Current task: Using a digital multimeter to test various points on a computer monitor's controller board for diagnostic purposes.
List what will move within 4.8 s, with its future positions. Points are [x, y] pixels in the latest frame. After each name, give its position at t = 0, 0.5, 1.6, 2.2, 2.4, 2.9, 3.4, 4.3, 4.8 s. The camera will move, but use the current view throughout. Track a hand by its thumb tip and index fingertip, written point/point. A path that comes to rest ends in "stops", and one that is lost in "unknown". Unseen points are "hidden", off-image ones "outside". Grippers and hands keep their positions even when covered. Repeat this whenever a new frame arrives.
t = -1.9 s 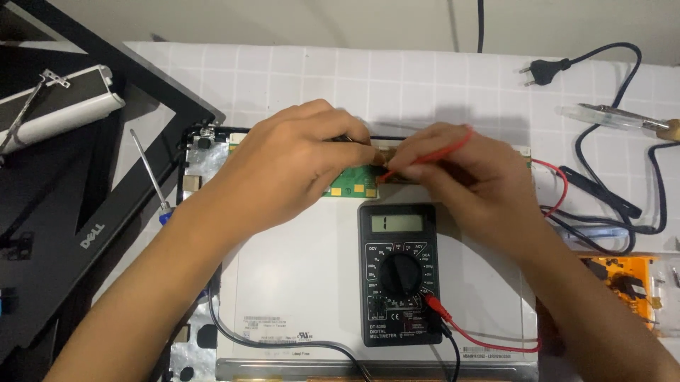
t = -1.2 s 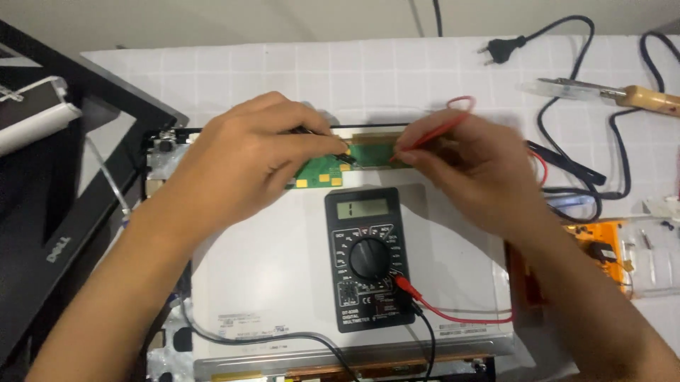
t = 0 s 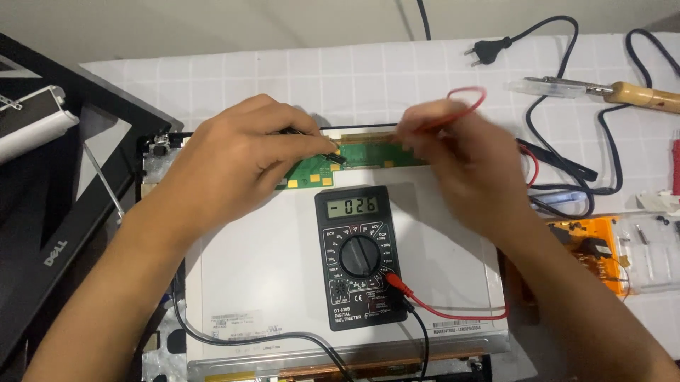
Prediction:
red multimeter test lead: [446, 120] [433, 134] [431, 149] [500, 83] [462, 103] [443, 128] [444, 127] [427, 143] [421, 152]
right hand: [420, 133]/[407, 134] [414, 155]/[399, 149] [409, 159]/[388, 156] [470, 105]/[460, 93] [436, 128]/[431, 119] [426, 138]/[411, 135] [424, 137]/[412, 133] [399, 155]/[386, 152] [394, 164]/[376, 156]

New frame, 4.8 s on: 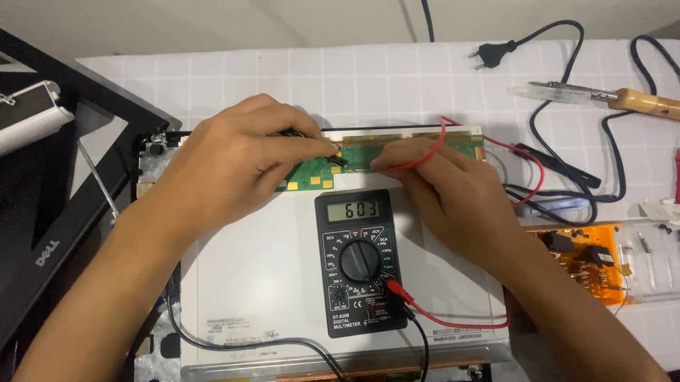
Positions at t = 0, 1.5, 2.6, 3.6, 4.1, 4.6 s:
red multimeter test lead: [426, 157] [511, 101] [522, 121] [441, 130] [440, 144] [441, 145]
right hand: [399, 168]/[381, 160] [494, 125]/[480, 123] [495, 147]/[489, 146] [409, 157]/[407, 146] [400, 159]/[401, 154] [402, 161]/[399, 152]

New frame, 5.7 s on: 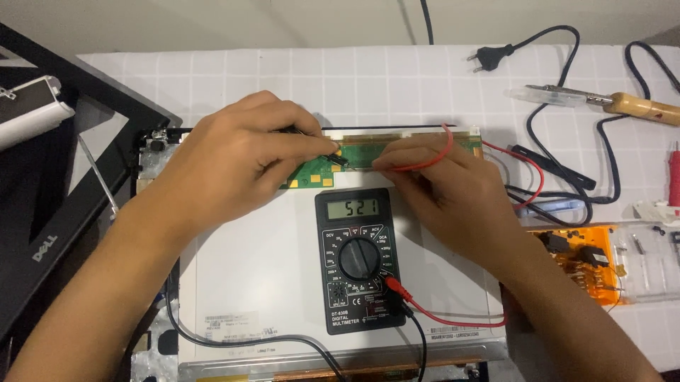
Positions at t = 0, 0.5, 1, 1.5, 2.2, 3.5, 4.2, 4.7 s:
red multimeter test lead: [429, 162] [498, 100] [461, 116] [455, 126] [459, 126] [531, 104] [532, 104] [540, 106]
right hand: [390, 169]/[382, 163] [457, 112]/[456, 109] [423, 143]/[422, 136] [419, 141]/[419, 137] [420, 144]/[416, 145] [489, 130]/[484, 125] [490, 130]/[485, 122] [480, 134]/[486, 119]

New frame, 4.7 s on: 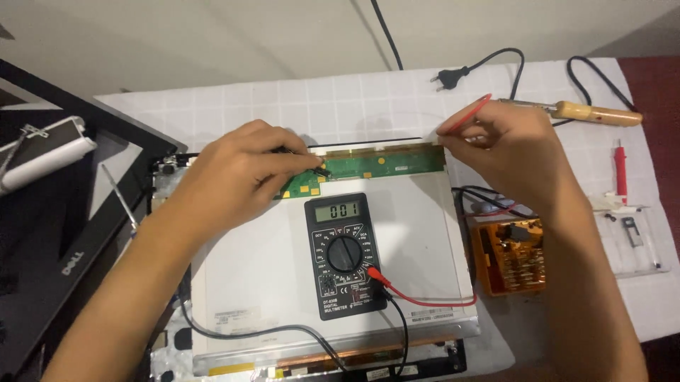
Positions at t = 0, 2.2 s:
red multimeter test lead: [465, 119] [343, 163]
black multimeter probe with cable: [319, 170] [73, 53]
left hand: [291, 166]/[319, 164] [58, 82]/[57, 45]

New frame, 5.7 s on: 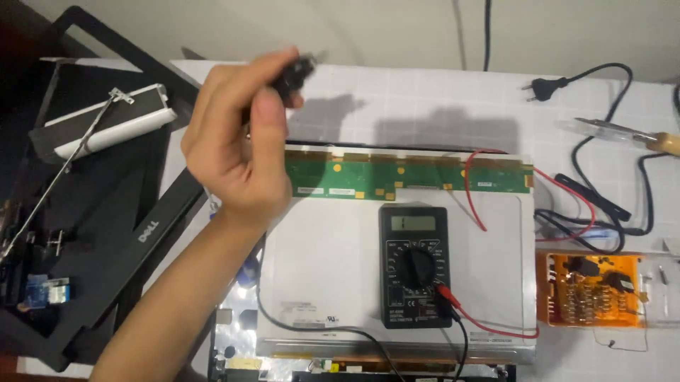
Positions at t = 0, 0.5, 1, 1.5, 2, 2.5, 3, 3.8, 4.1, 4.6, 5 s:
red multimeter test lead: [469, 191] [469, 191] [469, 191] [550, 139] [515, 144] [511, 155] [512, 160] [525, 160] [510, 172] [498, 175] [499, 168]
black multimeter probe with cable: [291, 77] [335, 137] [394, 161] [398, 176] [407, 177] stops
left hand: [266, 95]/[286, 65] [323, 137]/[334, 118] [398, 162]/[399, 153] [402, 178]/[402, 171] stops

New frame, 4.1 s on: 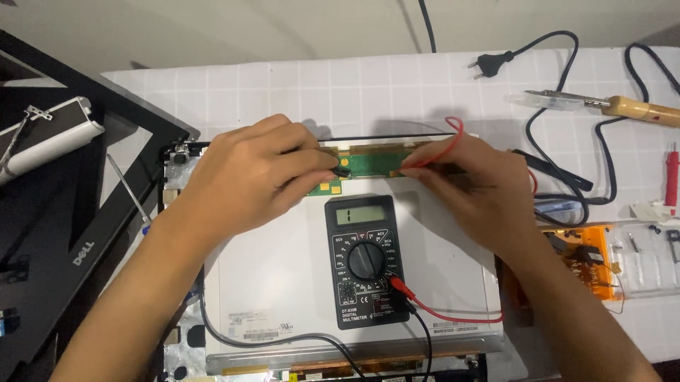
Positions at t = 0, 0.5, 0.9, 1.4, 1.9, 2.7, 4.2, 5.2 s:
red multimeter test lead: [441, 154] [431, 158] [432, 151] [454, 132] [447, 141] [455, 134] [510, 120] [426, 126]
right hand: [412, 171]/[410, 162] [408, 173]/[402, 173] [408, 171]/[405, 165] [428, 151]/[426, 147] [419, 154]/[420, 153] [429, 152]/[432, 143] [483, 123]/[494, 132] [404, 142]/[413, 133]

